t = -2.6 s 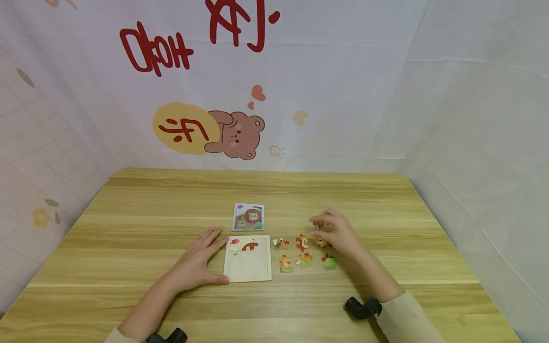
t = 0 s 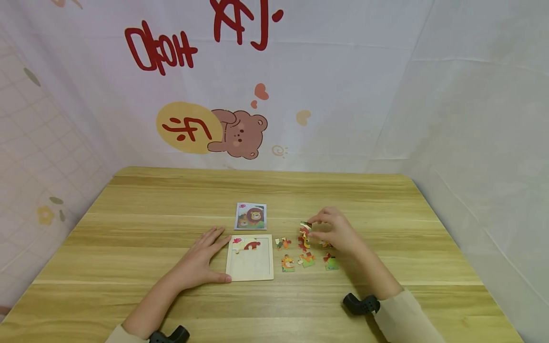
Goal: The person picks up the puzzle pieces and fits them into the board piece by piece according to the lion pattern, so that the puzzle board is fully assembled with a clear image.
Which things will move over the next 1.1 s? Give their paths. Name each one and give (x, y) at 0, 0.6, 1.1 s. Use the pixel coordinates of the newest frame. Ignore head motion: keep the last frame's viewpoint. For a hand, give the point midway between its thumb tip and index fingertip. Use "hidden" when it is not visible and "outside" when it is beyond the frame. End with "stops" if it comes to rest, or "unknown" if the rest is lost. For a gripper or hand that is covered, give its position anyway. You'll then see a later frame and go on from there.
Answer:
corner puzzle piece with dark leaves: (305, 228) (286, 236) (271, 243)
right hand: (308, 232) (288, 242) (273, 246)

